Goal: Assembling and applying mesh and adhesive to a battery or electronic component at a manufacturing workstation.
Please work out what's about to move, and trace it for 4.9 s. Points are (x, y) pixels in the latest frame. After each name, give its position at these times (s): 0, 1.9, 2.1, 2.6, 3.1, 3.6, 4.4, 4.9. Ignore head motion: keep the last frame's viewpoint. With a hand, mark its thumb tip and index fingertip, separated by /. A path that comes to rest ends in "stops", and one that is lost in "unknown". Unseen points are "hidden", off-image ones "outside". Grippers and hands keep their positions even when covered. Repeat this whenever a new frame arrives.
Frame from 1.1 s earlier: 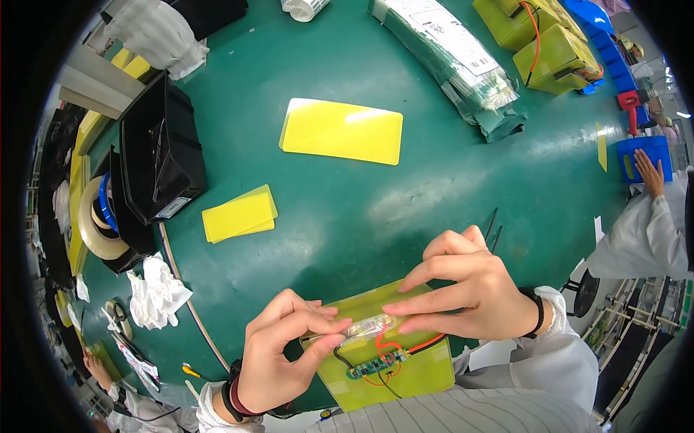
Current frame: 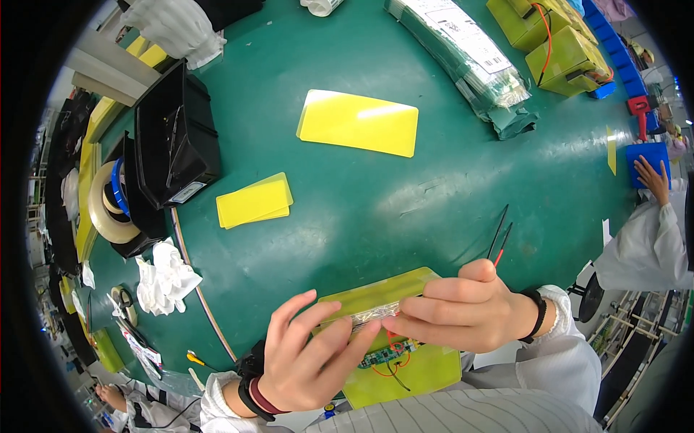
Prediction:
left hand: (349, 339)/(374, 325) (351, 352)/(356, 358) (351, 355)/(356, 357) (347, 357)/(354, 359) (352, 352)/(356, 362) (359, 351)/(368, 334) (344, 323)/(347, 307) (350, 325)/(348, 315)
right hand: (419, 325)/(397, 316) (413, 305)/(415, 299) (411, 307)/(412, 299) (409, 319)/(411, 304) (402, 319)/(413, 302) (413, 312)/(418, 306) (416, 315)/(416, 292) (415, 317)/(415, 294)

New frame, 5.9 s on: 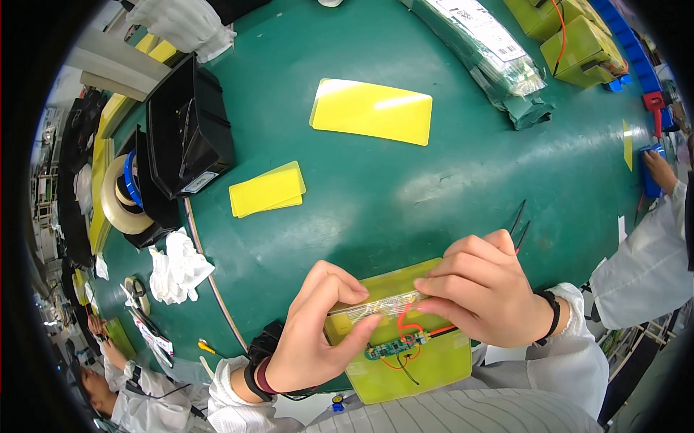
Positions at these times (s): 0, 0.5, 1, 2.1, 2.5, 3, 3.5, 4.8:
yellow-green battery pack with circuit board and wires: (400, 333) (397, 333) (400, 333) (399, 335) (401, 335) (398, 328) (401, 330) (398, 312)
left hand: (374, 319)/(356, 305) (371, 324)/(358, 305) (370, 323)/(357, 305) (369, 320)/(357, 298) (370, 322)/(363, 295) (374, 333)/(383, 304) (372, 341)/(397, 320) (344, 350)/(362, 329)
right hand: (426, 311)/(426, 285) (426, 319)/(399, 312) (430, 324)/(400, 308) (417, 326)/(395, 312) (433, 298)/(424, 275) (422, 311)/(425, 278) (423, 305)/(432, 279) (429, 317)/(434, 294)

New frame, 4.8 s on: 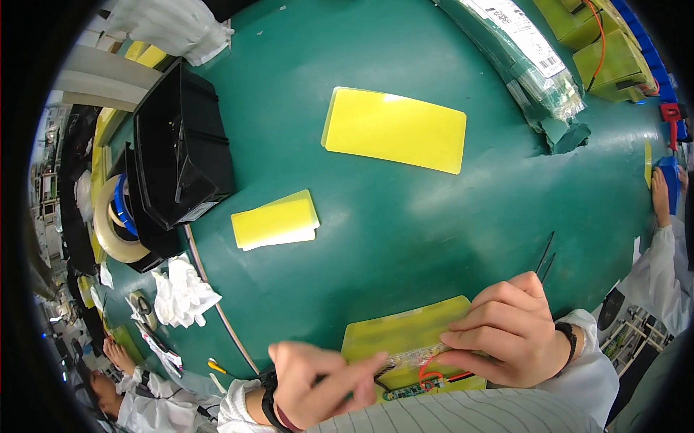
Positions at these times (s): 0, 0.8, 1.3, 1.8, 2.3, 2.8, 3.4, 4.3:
left hand: (357, 382)/(377, 366) (357, 352)/(364, 345) (361, 366)/(372, 347) (351, 356)/(365, 349) (346, 349)/(350, 343) (355, 361)/(363, 350) (350, 350)/(353, 342) (365, 371)/(364, 364)

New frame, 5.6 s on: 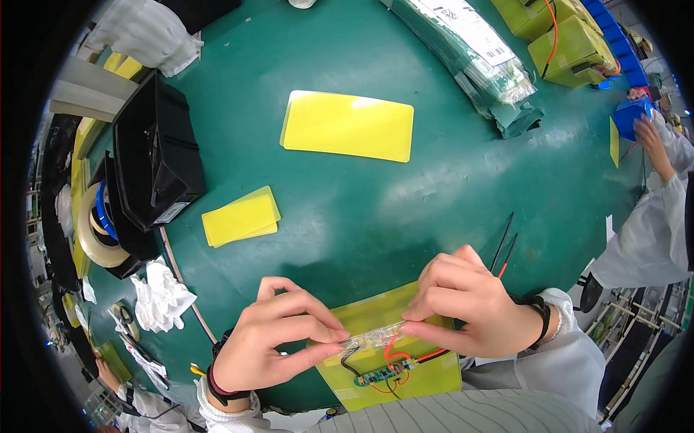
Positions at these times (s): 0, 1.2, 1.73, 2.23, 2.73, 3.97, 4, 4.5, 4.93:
left hand: (336, 354)/(334, 343) (334, 357)/(358, 334) (329, 358)/(351, 333) (309, 350)/(325, 326) (270, 417)/(269, 409) (255, 393)/(284, 400) (253, 394)/(283, 401) (269, 411)/(301, 406) (246, 404)/(261, 377)
right hand: (408, 331)/(419, 321) (419, 336)/(406, 320) (411, 343)/(409, 324) (434, 313)/(431, 293) (476, 336)/(481, 335) (522, 313)/(522, 308) (526, 311)/(526, 305) (501, 278)/(495, 276) (490, 271)/(484, 269)

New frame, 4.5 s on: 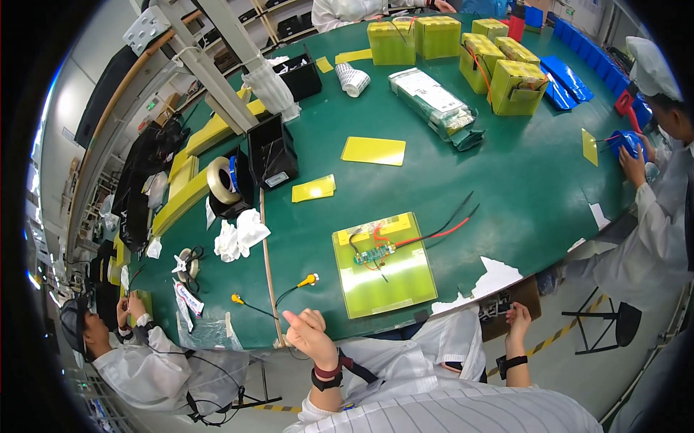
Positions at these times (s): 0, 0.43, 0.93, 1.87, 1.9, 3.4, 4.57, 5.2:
white adhesive tube with red and blue stripes: (190, 300) (190, 300) (190, 300) (200, 290) (213, 297) (432, 252) (425, 262) (425, 263)
left hand: (283, 314)/(309, 336) (268, 301)/(291, 284) (261, 303)/(277, 284) (206, 308)/(187, 304) (225, 310)/(201, 295) (332, 307)/(315, 289) unknown
right hand: (519, 303)/(514, 302) (509, 299)/(503, 297) (547, 279)/(541, 277) (535, 264)/(525, 259) (500, 270)/(488, 264) (397, 257)/(405, 250) (389, 264)/(398, 256) (388, 267)/(397, 256)

